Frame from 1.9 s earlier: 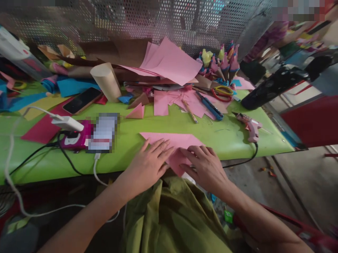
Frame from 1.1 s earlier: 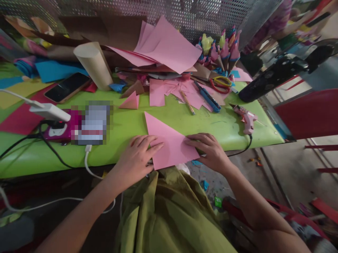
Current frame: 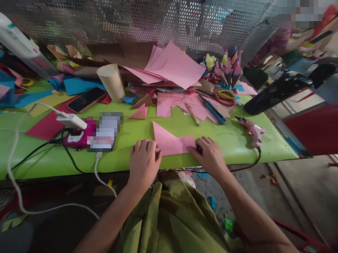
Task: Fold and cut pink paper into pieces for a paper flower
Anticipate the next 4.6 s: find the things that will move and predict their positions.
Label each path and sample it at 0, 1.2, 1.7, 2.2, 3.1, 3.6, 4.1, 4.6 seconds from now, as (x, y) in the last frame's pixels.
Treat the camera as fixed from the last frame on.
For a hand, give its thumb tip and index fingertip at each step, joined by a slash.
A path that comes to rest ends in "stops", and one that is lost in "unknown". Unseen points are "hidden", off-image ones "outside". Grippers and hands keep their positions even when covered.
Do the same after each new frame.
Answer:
pink paper sheet: (168, 143) (167, 141) (166, 140) (170, 145) (173, 151) (174, 151) (174, 144) (170, 130)
left hand: (157, 150)/(158, 149) (169, 170)/(174, 153) (170, 172)/(174, 153) (167, 156)/(169, 135) (169, 160)/(173, 151) (173, 161)/(175, 151) (170, 158)/(176, 145) (182, 161)/(191, 148)
right hand: (191, 145)/(196, 151) (191, 165)/(189, 153) (185, 147)/(183, 129) (186, 152)/(181, 138) (199, 157)/(192, 158) (194, 169)/(187, 162) (191, 155)/(188, 155) (188, 136)/(187, 136)

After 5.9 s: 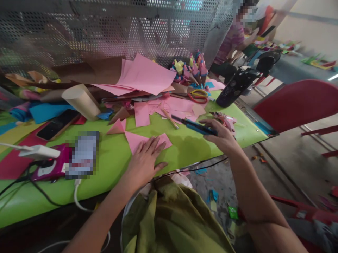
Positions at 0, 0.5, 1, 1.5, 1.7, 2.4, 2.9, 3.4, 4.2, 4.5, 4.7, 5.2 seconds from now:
pink paper sheet: (142, 141) (142, 141) (140, 141) (142, 143) (141, 142) (141, 142) (141, 142) (141, 143) (149, 146) (150, 145) (152, 148) (151, 148)
blue utility knife: (195, 126) (196, 145) (192, 149) (195, 150) (194, 149) (194, 151) (188, 154) (183, 157) (177, 160) (177, 160) (177, 160) (173, 163)
right hand: (203, 134)/(198, 123) (203, 151)/(198, 142) (201, 155)/(194, 147) (202, 158)/(194, 147) (200, 155)/(192, 146) (200, 155)/(191, 148) (195, 158)/(187, 151) (189, 161)/(181, 153) (183, 163)/(175, 156) (183, 163)/(176, 155) (184, 163)/(176, 156) (178, 166)/(170, 158)

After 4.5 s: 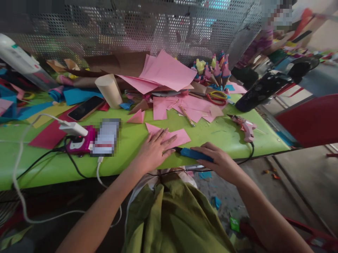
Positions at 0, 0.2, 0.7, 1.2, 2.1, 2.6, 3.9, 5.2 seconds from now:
blue utility knife: (192, 154) (192, 154) (189, 156) (187, 156) (208, 154) (213, 148) (182, 159) (206, 113)
left hand: (173, 149)/(175, 135) (161, 145)/(168, 134) (160, 146)/(168, 134) (161, 146)/(169, 134) (162, 147)/(161, 134) (160, 144)/(158, 142) (160, 145)/(159, 143) (167, 104)/(159, 85)
right hand: (198, 159)/(190, 150) (198, 159)/(190, 151) (192, 161)/(184, 152) (191, 161)/(183, 153) (213, 162)/(208, 152) (217, 157)/(214, 147) (185, 167)/(179, 157) (214, 111)/(210, 108)

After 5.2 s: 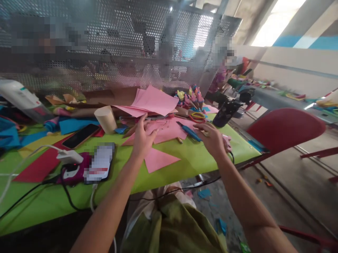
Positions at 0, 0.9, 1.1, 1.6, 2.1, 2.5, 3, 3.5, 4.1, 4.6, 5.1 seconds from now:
pink paper sheet: (158, 160) (158, 160) (156, 157) (155, 141) (156, 142) (157, 141) (163, 135) (163, 136) (155, 143) (161, 150) (157, 148)
pink paper strip: (157, 126) (169, 138) (169, 138) hidden hidden hidden hidden hidden hidden hidden hidden
right hand: (195, 130)/(192, 127) (173, 161)/(170, 156) (166, 162)/(165, 154) (162, 144)/(167, 148) (160, 153)/(159, 139) (168, 145)/(162, 141) (175, 137)/(174, 140) (173, 140)/(171, 141) (173, 143)/(169, 130) (171, 147)/(169, 147) (164, 153)/(163, 148)

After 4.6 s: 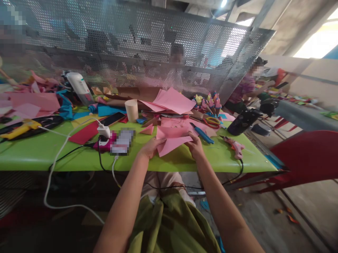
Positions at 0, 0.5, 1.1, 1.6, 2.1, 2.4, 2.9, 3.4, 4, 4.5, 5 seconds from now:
pink paper sheet: (172, 140) (169, 138) (171, 139) (176, 133) (174, 134) stops
left hand: (169, 139)/(168, 137) (167, 140)/(165, 135) (170, 141)/(168, 135) (167, 135)/(169, 130) (170, 136)/(167, 134) (167, 133)/(164, 134) (166, 133)/(164, 134) stops
right hand: (181, 139)/(180, 140) (174, 144)/(174, 139) (175, 142)/(176, 142) (183, 134)/(183, 135) (181, 135)/(183, 133) (182, 136)/(184, 136) (182, 135)/(187, 128) (184, 132)/(185, 135) (185, 132)/(186, 136) stops

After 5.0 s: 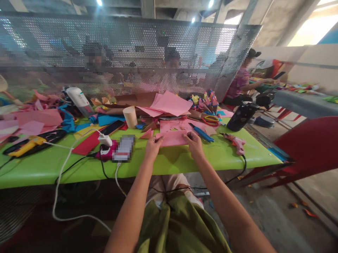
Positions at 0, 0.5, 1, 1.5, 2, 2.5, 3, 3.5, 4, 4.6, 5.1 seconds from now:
pink paper sheet: (173, 138) (172, 148) (173, 148) (171, 148) (171, 148) (168, 148) (167, 148) (173, 149) (172, 154) (169, 151) (171, 148)
left hand: (164, 137)/(164, 137) (163, 147)/(157, 141) (167, 152)/(170, 147) (174, 164)/(175, 151) (168, 165)/(171, 152) (158, 166)/(160, 153) (165, 161)/(165, 149) (167, 163)/(165, 151) (166, 159)/(165, 154) (163, 149)/(158, 137) (160, 145)/(158, 147)
right hand: (183, 134)/(185, 139) (179, 144)/(179, 145) (180, 145)/(179, 144) (179, 146)/(178, 137) (180, 164)/(178, 152) (177, 155)/(175, 150) (169, 149)/(165, 140) (140, 154)/(129, 157) (166, 149)/(164, 142) (172, 152)/(177, 150) (177, 144)/(181, 147)

